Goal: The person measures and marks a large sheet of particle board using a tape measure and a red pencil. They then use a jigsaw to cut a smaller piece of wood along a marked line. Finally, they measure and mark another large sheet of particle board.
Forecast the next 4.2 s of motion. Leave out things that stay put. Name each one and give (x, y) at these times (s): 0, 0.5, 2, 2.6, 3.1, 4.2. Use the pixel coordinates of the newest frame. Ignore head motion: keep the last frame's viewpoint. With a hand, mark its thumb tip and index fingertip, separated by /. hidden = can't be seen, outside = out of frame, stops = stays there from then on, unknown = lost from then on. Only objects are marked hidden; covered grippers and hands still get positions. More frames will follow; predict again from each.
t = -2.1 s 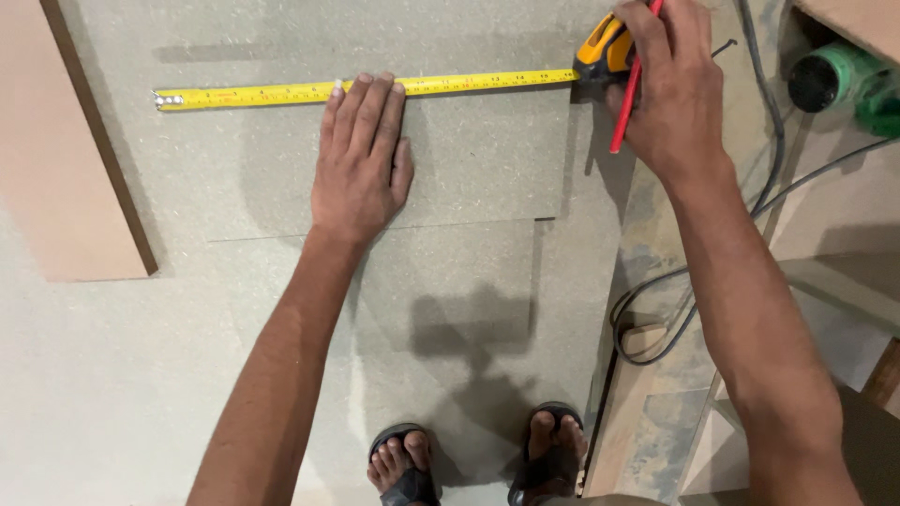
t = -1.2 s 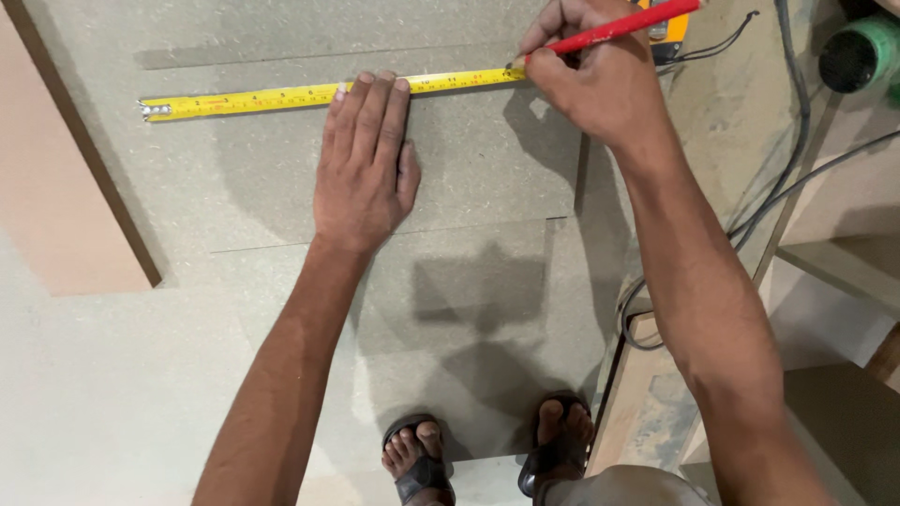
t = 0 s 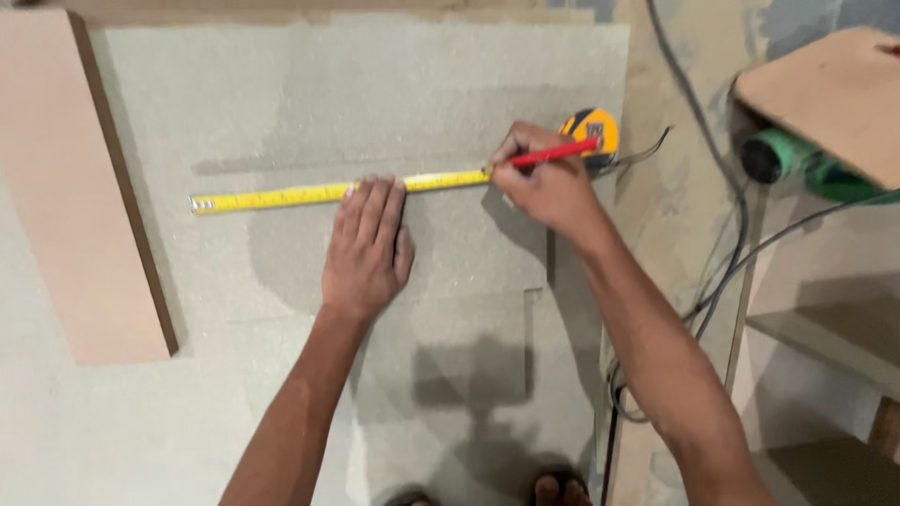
yellow tape measure: (591, 138) (588, 141) (591, 143) (590, 144) (590, 143) (566, 157)
red pencil: (546, 155) (544, 158) (553, 161) (553, 161) (552, 158) (596, 181)
right hand: (496, 165)/(501, 166) (495, 171)/(499, 172) (501, 169)/(502, 173) (503, 166)/(503, 168) (502, 161)/(503, 165) (549, 165)/(568, 134)

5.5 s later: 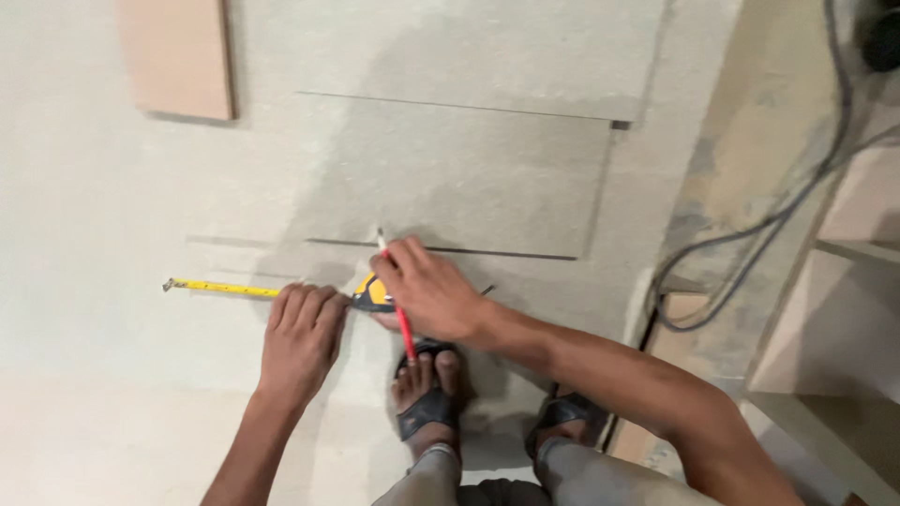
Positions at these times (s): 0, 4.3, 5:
yellow tape measure: (374, 292) (318, 226) (318, 226)
red pencil: (397, 298) (359, 209) (359, 209)
brown MDF guide plank: (177, 49) (177, 49) (327, 7)
longer grey particle board panel: (471, 49) (643, 11) outside
shorter grey particle board panel: (453, 180) (617, 88) (601, 16)
left hand: (344, 308)/(345, 291) (491, 74)/(439, 23) outside
right hand: (379, 313)/(382, 257) outside (610, 55)/(630, 1)

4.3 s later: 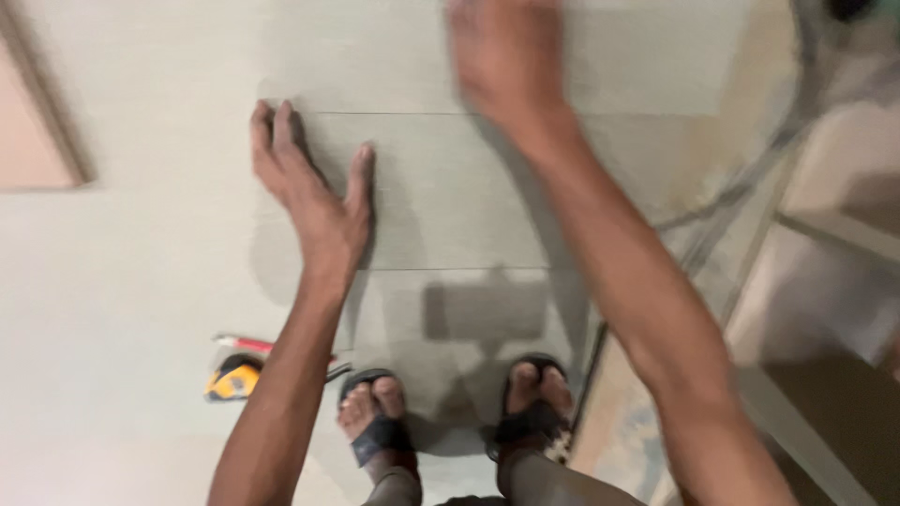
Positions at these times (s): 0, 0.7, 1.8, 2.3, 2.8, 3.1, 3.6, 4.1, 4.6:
brown MDF guide plank: (28, 119) (114, 104) (491, 53) (487, 66) (462, 74) (468, 87) (471, 113) (477, 144) (486, 159)
longer grey particle board panel: (534, 53) outside stops
shorter grey particle board panel: (499, 190) (464, 114) stops
left hand: (365, 151)/(284, 109) (106, 105)/(45, 46) (436, 2)/outside outside outside outside (453, 0)/outside (422, 8)/(420, 16) (424, 20)/(424, 46)
right hand: (461, 11)/(469, 11) (474, 180)/(484, 122) (535, 207)/(516, 173) (536, 264)/(530, 252) (521, 267)/(516, 252) (522, 273)/(519, 259) (531, 272)/(525, 259) (546, 260)/(543, 248) (550, 268)/(547, 252)

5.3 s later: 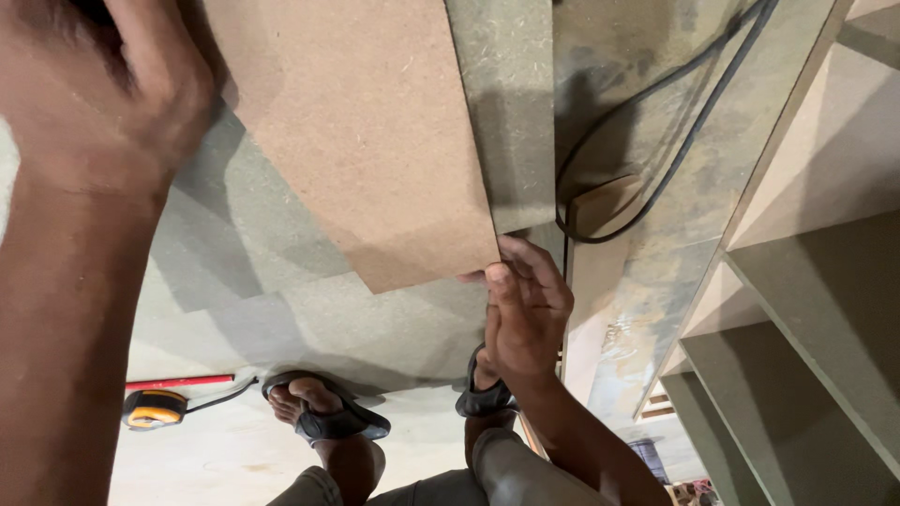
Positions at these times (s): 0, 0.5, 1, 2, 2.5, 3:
brown MDF guide plank: (373, 134) (335, 109) outside stops
left hand: outside/(164, 53) outside unknown
right hand: (499, 268)/(501, 240) (480, 253)/(491, 243) (451, 184)/(465, 188) unknown

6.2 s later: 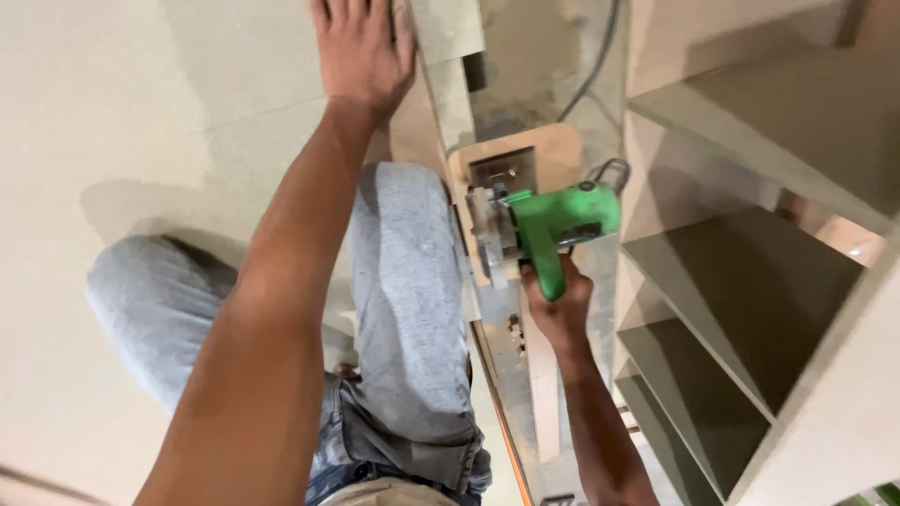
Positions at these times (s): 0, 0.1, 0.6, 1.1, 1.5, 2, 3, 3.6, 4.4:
green power saw with wooden base: (534, 218) (531, 216) (512, 190) (515, 169) (505, 134) (497, 98) outside outside outside
left hand: (403, 20)/outside (396, 12)/outside outside (370, 5)/outside (372, 0)/outside outside outside outside outside
right hand: (529, 267)/(538, 266) (527, 261)/(535, 257) (506, 239)/(513, 236) (500, 216)/(510, 208) (495, 180)/(502, 177) (488, 145)/(498, 144) outside/(477, 4) outside outside

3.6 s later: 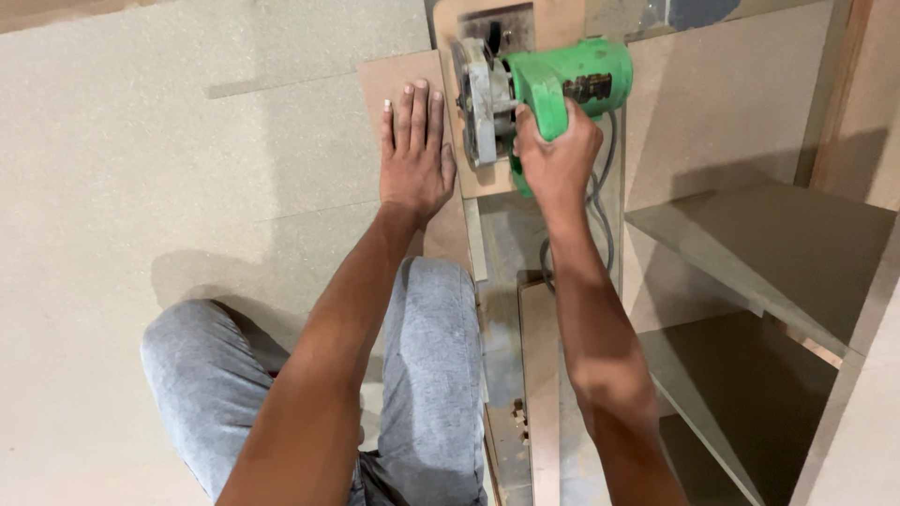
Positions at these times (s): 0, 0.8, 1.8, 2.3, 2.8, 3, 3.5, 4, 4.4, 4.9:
red pencil: hidden (223, 436) (223, 436) (223, 436) (223, 436) (223, 436) (223, 436) (223, 436) (262, 415) (312, 388)
brown MDF guide plank: (426, 169) (426, 169) (426, 169) (439, 165) (499, 192) (595, 195) (589, 199) (618, 177) stops
green power saw with wooden base: (534, 91) outside (622, 51) hidden hidden hidden hidden hidden hidden hidden
left hand: (446, 149)/(434, 92) (446, 141)/(430, 87) (425, 117)/(404, 76) (372, 130)/(374, 137) (209, 308)/(217, 290) (169, 372)/(184, 343) (279, 339)/(264, 327) (292, 377)/(269, 366) (161, 434)/(111, 424) (174, 277)/(148, 254)
right hand: (521, 106)/(527, 118) outside (643, 54)/(637, 42) (380, 211)/(406, 158) (462, 214)/(489, 175) (541, 251)/(568, 210) (531, 273)/(565, 243) (370, 370)/(361, 348) (260, 439)/(241, 419) (328, 422)/(316, 405)

